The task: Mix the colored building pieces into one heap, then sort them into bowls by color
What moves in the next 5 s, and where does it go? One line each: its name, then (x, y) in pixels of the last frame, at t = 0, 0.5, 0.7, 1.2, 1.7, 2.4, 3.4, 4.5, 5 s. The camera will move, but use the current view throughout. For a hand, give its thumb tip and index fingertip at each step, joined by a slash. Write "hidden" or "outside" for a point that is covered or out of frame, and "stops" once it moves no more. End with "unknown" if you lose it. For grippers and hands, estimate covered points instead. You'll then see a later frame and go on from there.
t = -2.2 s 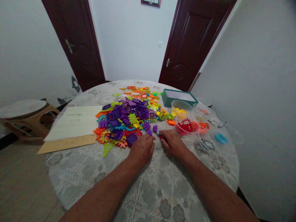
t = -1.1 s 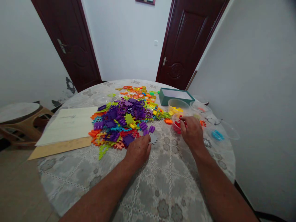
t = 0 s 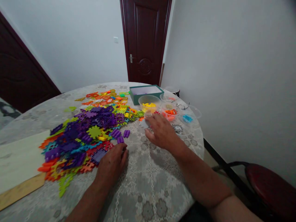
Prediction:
purple ridged building piece: (126, 134) (126, 134) (126, 134) (126, 136) (129, 134) (123, 142) (115, 136) (124, 140) (129, 140)
purple ridged building piece: (120, 140) (120, 140) (120, 140) (120, 140) (120, 140) hidden (87, 143) (113, 144) (119, 144)
left hand: (126, 151)/(127, 149) (126, 152)/(127, 150) (123, 151)/(125, 149) (125, 155)/(126, 154) (120, 151)/(122, 150) (119, 151)/(118, 139) (89, 142)/(82, 137) (116, 145)/(115, 138) (119, 146)/(119, 138)
right hand: (147, 130)/(145, 123) (179, 119)/(176, 115) (161, 120)/(154, 116) (133, 141)/(123, 134) (128, 136)/(128, 133) (123, 145)/(120, 142) (118, 139)/(110, 132) (120, 145)/(120, 140) (120, 145)/(122, 142)

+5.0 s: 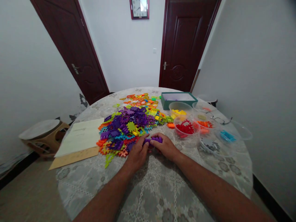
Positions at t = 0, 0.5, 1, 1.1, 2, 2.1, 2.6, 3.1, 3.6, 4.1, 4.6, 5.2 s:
purple ridged building piece: (158, 140) (161, 138) (157, 142) (157, 141) (176, 95) (177, 96) hidden hidden hidden hidden hidden hidden
purple ridged building piece: (148, 141) (149, 139) (152, 141) (151, 142) (174, 97) (176, 98) hidden hidden hidden hidden hidden hidden
orange ridged building piece: (171, 126) (171, 126) (171, 126) (171, 126) (171, 126) (171, 126) (171, 126) (172, 129) (172, 132) (173, 136) hidden hidden
bunch of lime green square pieces: hidden hidden hidden hidden hidden hidden hidden hidden hidden (144, 132) (159, 139) (158, 143)
left hand: (149, 142)/(150, 135) (150, 140)/(151, 139) (150, 138)/(149, 143) (150, 139)/(150, 143) (155, 153)/(157, 156) (155, 153)/(157, 156) (156, 154)/(158, 158) (156, 153)/(157, 157) (154, 150)/(156, 153) (148, 147)/(147, 135) (152, 148)/(149, 136) (153, 149)/(149, 135)
right hand: (150, 142)/(152, 140) (154, 137)/(154, 135) (149, 145)/(149, 142) (151, 145)/(150, 142) (173, 99)/(172, 97) (175, 98)/(175, 96) (170, 98)/(170, 96) (154, 108)/(161, 108) (154, 114)/(160, 115) (147, 128)/(152, 127) (158, 134)/(163, 130) (161, 137)/(159, 133)

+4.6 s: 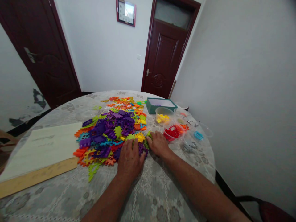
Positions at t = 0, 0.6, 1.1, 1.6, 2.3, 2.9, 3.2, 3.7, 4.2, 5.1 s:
clear bowl of red pieces: (173, 133) (173, 133) (173, 131) (168, 129) stops
bunch of lime green square pieces: (147, 142) (147, 146) (148, 152) (148, 152) (148, 152) (148, 152) (148, 152) (148, 151) (151, 143) (153, 146)
left hand: (143, 152)/(139, 140) (143, 152)/(139, 139) (140, 155)/(143, 141) (139, 153)/(143, 142) (141, 154)/(144, 144) (143, 151)/(146, 149) (143, 151)/(144, 148) (144, 149)/(144, 145) (144, 148)/(144, 144) (149, 157)/(145, 138)
right hand: (147, 138)/(150, 133) (150, 140)/(148, 137) (166, 136)/(166, 130) (166, 136)/(162, 132) (157, 145)/(151, 141) (153, 148)/(149, 142) (152, 149)/(149, 141) (153, 148)/(152, 147) (154, 145)/(152, 142) (156, 144)/(153, 141)

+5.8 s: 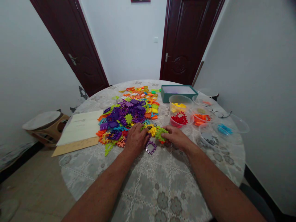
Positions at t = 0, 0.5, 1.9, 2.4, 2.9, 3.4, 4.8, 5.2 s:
orange ridged building piece: (162, 141) (162, 141) (162, 141) (162, 140) (165, 134) (164, 133) hidden hidden
left hand: (148, 136)/(149, 131) (147, 134)/(147, 133) (147, 133)/(149, 133) (147, 138)/(151, 134) (149, 139)/(151, 134) (149, 139)/(152, 136) (148, 139)/(150, 136) (148, 139)/(150, 140)
right hand: (161, 136)/(159, 132) (162, 139)/(159, 136) (200, 96)/(199, 95) (164, 139)/(161, 137) (165, 137)/(163, 135) (164, 136)/(161, 132) (162, 138)/(160, 136) (167, 130)/(166, 135)

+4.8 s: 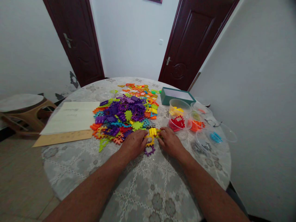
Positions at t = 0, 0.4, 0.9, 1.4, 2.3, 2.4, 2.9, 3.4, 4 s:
yellow ridged building piece: (153, 132) (153, 134) (153, 133) (154, 133) (172, 114) (176, 107) hidden hidden hidden
orange square building piece: hidden hidden hidden (159, 135) (159, 135) (159, 135) (159, 135) (161, 130) (190, 115)
yellow open square frame piece: (150, 141) (151, 140) (151, 137) (142, 127) (132, 122) (129, 121) (123, 121) (133, 122) (134, 124)
lime green open frame piece: hidden (162, 136) (158, 134) (145, 129) (135, 124) (134, 123) (131, 123) (134, 125) (135, 126)
left hand: (147, 138)/(149, 135) (147, 138)/(149, 139) (156, 141)/(156, 137) (144, 128)/(143, 127) (135, 124)/(134, 122) (134, 122)/(132, 121) (127, 118)/(128, 119) (131, 118)/(133, 119) (131, 119)/(135, 119)
right hand: (159, 139)/(158, 137) (167, 132)/(165, 136) (157, 135)/(158, 136) (163, 133)/(160, 128) (173, 119)/(169, 113) (178, 109)/(175, 104) (164, 125)/(161, 121) (162, 130)/(162, 134) (194, 115)/(190, 117)

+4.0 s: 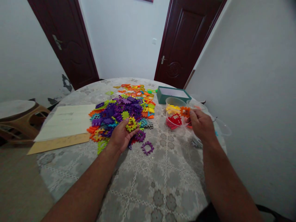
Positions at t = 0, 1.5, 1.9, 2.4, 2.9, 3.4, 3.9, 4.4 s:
purple open square frame piece: (148, 148) (145, 134) (144, 136) (150, 138) (169, 100) (174, 93) hidden hidden
yellow open square frame piece: (131, 125) (125, 121) (125, 121) (130, 124) (133, 123) (130, 125) (134, 125) (157, 111)
lime green open frame piece: (133, 126) (127, 123) (127, 124) (131, 126) (134, 125) (132, 126) (134, 127) (137, 129)
left hand: (129, 119)/(132, 120) (126, 120)/(126, 120) (126, 120)/(126, 120) (126, 121)/(128, 121) (129, 120)/(131, 121) (126, 123)/(129, 121) (138, 127)/(137, 121) (141, 128)/(140, 121)
right hand: (190, 112)/(186, 114) (146, 133)/(145, 132) (144, 136)/(142, 133) (151, 139)/(154, 137) (168, 99)/(169, 99) (171, 89)/(174, 86) (138, 120)/(136, 121) (160, 110)/(159, 111)

